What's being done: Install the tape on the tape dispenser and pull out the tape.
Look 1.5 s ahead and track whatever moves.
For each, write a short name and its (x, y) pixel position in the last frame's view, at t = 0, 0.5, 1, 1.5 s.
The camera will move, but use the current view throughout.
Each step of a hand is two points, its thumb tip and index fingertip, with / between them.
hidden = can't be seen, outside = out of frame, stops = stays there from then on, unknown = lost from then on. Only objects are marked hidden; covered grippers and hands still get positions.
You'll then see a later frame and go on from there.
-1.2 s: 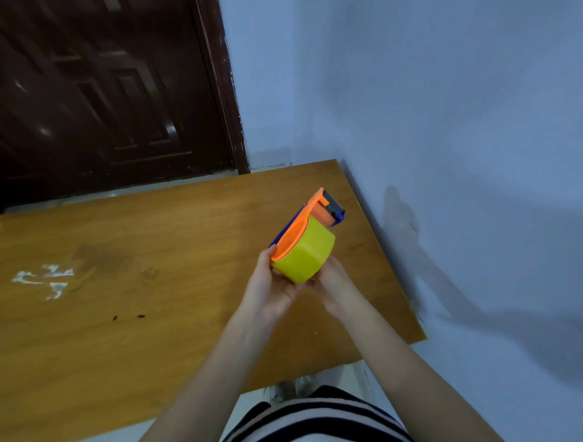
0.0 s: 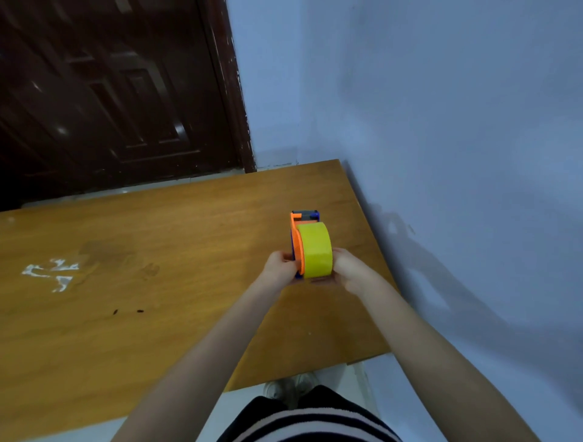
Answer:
orange and blue tape dispenser with yellow tape roll: (311, 246) (329, 229) (329, 226) (331, 238)
left hand: (301, 264)/(302, 263) (320, 245)/(320, 242) (322, 242)/(320, 239) (324, 253)/(314, 253)
right hand: (309, 254)/(304, 256) (339, 242)/(331, 241) (336, 236)/(339, 236) (344, 247)/(346, 251)

